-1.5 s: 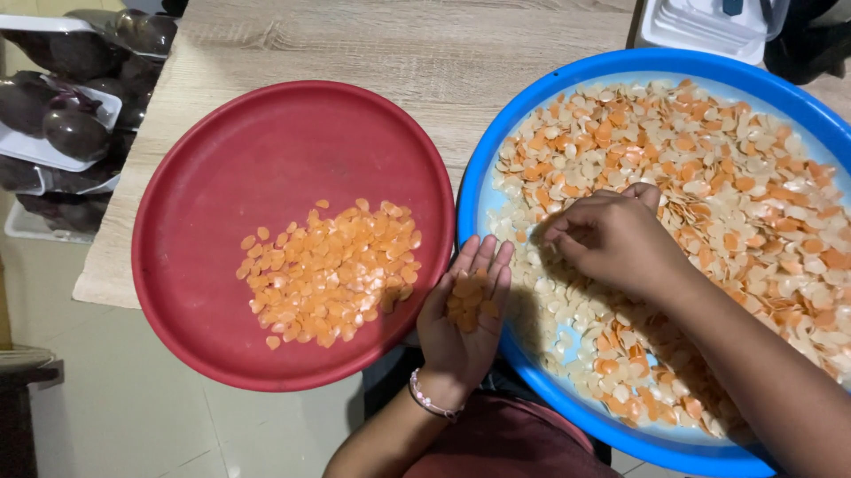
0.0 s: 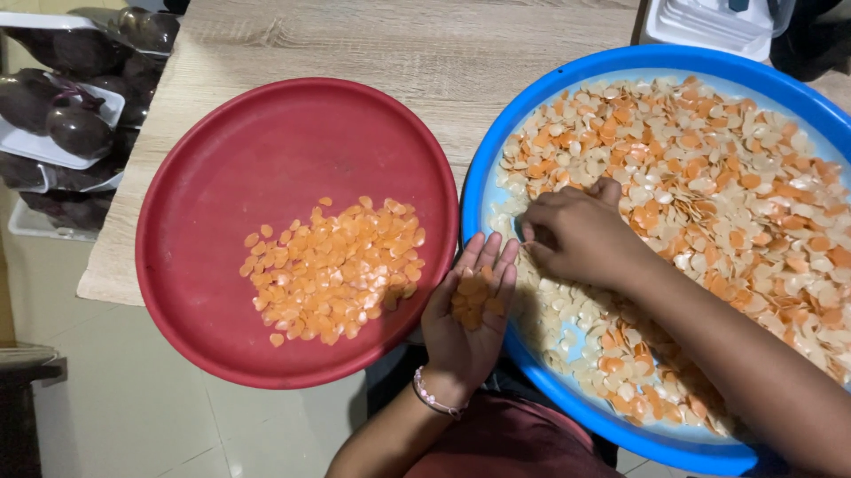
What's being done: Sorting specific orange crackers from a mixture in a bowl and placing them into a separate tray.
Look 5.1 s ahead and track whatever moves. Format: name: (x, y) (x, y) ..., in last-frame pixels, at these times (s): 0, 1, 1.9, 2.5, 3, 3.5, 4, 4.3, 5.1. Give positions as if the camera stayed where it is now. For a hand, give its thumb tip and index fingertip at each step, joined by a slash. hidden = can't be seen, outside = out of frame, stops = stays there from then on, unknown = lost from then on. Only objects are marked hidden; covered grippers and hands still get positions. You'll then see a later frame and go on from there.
right hand: (533, 254)/(535, 241) (516, 244)/(517, 232) (487, 288)/(487, 271) (505, 258)/(499, 252) (526, 226)/(525, 216) (514, 210)/(515, 203) (537, 250)/(528, 242) (540, 257)/(539, 249) (549, 240)/(545, 236)

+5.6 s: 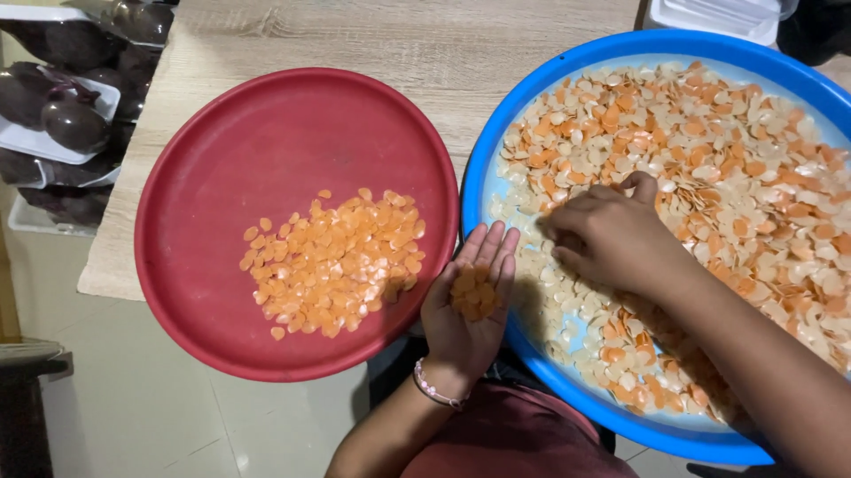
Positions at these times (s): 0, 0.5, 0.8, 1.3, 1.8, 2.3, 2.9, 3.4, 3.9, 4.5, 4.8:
right hand: (557, 253)/(558, 241) (561, 253)/(567, 243) (552, 255)/(561, 244) (508, 280)/(500, 256) (538, 242)/(538, 234) (526, 245)/(535, 236) (551, 221)/(552, 213) (519, 260)/(506, 251) (555, 220)/(558, 201) (531, 242)/(528, 233) (523, 236)/(518, 227)

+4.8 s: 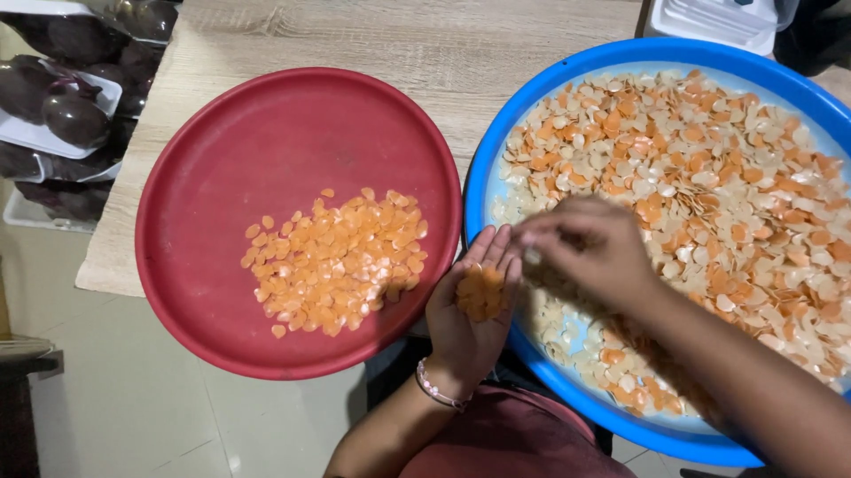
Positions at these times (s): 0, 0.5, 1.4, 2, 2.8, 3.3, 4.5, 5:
orange cracker: hidden hidden hidden hidden hidden hidden (563, 191) (552, 207)
right hand: (526, 237)/(521, 229) (561, 204)/(560, 191) (570, 207)/(572, 202) (523, 256)/(501, 247) (562, 213)/(567, 198) (567, 202)/(559, 196) (575, 209)/(566, 197) (571, 213)/(573, 197)

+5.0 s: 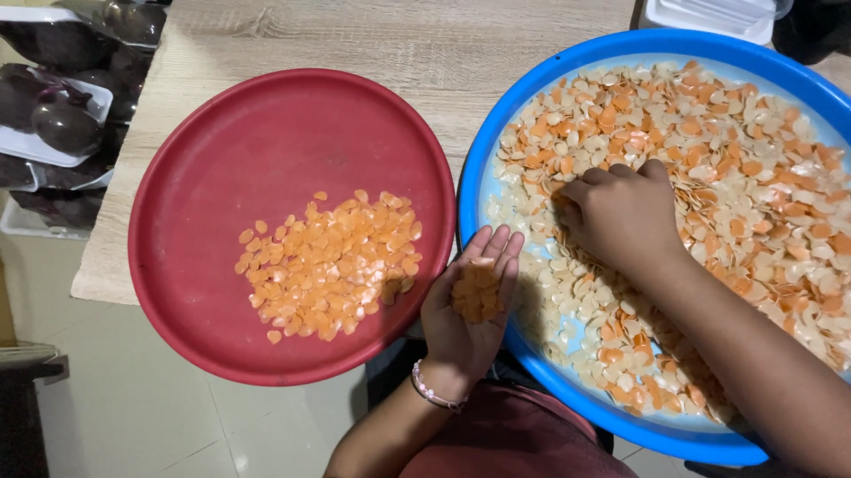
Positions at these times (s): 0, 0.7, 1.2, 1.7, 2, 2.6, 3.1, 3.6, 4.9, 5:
small bunch of orange crackers: hidden hidden hidden hidden hidden hidden hidden hidden (571, 189) (583, 171)
orange cracker: (548, 206) (527, 236) hidden hidden hidden hidden hidden hidden hidden hidden
right hand: (569, 211)/(570, 194) (538, 242)/(527, 235) (576, 192)/(565, 185) (563, 210)/(560, 191) (565, 208)/(569, 200) (522, 268)/(504, 254) (563, 204)/(557, 185) (561, 202)/(551, 187) (572, 197)/(570, 189) (584, 185)/(579, 171)

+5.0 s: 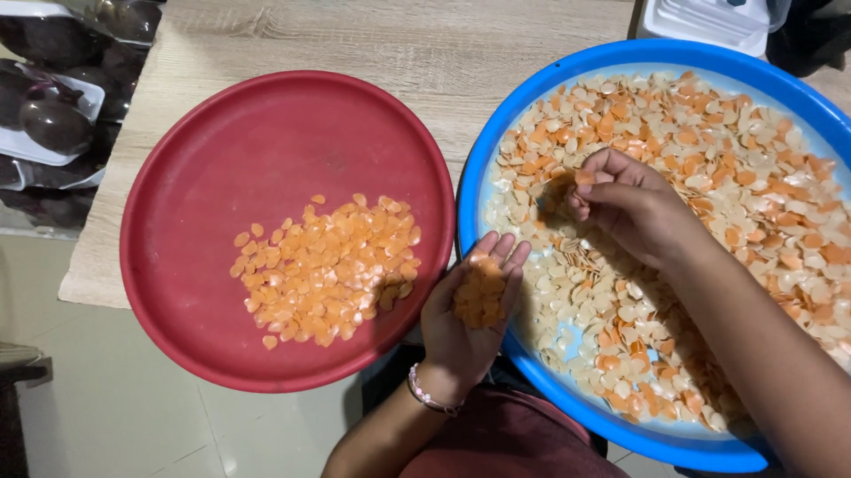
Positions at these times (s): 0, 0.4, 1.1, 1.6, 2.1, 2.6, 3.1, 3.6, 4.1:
small bunch of orange crackers: (584, 179) hidden hidden (597, 193) hidden hidden hidden hidden hidden
right hand: (584, 193)/(579, 179) (589, 187)/(579, 192) (544, 226)/(546, 216) (602, 167)/(584, 179) (551, 216)/(551, 206) (559, 203)/(560, 196) (579, 174)/(561, 178) (553, 206)/(549, 190) (549, 206)/(554, 198)

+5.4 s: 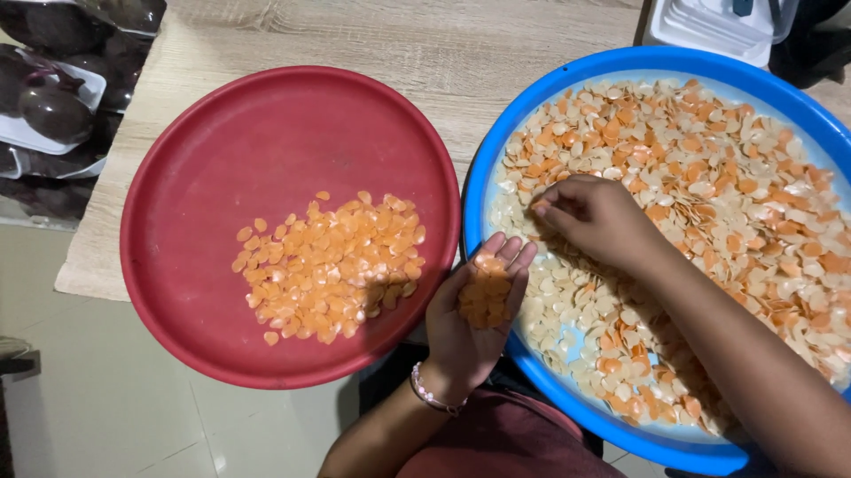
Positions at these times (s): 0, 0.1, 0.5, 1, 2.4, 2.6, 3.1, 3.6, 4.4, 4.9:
handful of orange crackers: (485, 292) (485, 292) (486, 292) (485, 293) (483, 292) (483, 294) (481, 293) (369, 288) (345, 287) (305, 332)
small bunch of orange crackers: hidden hidden hidden hidden hidden hidden (575, 225) (407, 245) hidden hidden
left hand: (471, 266)/(502, 233) (472, 266)/(502, 234) (472, 266)/(502, 234) (470, 265)/(501, 233) (473, 263)/(500, 233) (473, 266)/(499, 233) (466, 268)/(488, 234) (342, 277)/(343, 237) (301, 280)/(314, 242) (259, 344)/(263, 300)
right hand: (537, 216)/(538, 215) (563, 202)/(556, 211) (577, 181)/(562, 192) (536, 218)/(542, 209) (548, 217)/(542, 208) (544, 210)/(545, 207) (575, 178)/(573, 217) (421, 201)/(388, 207) (387, 198)/(359, 190) (343, 244)/(318, 239)

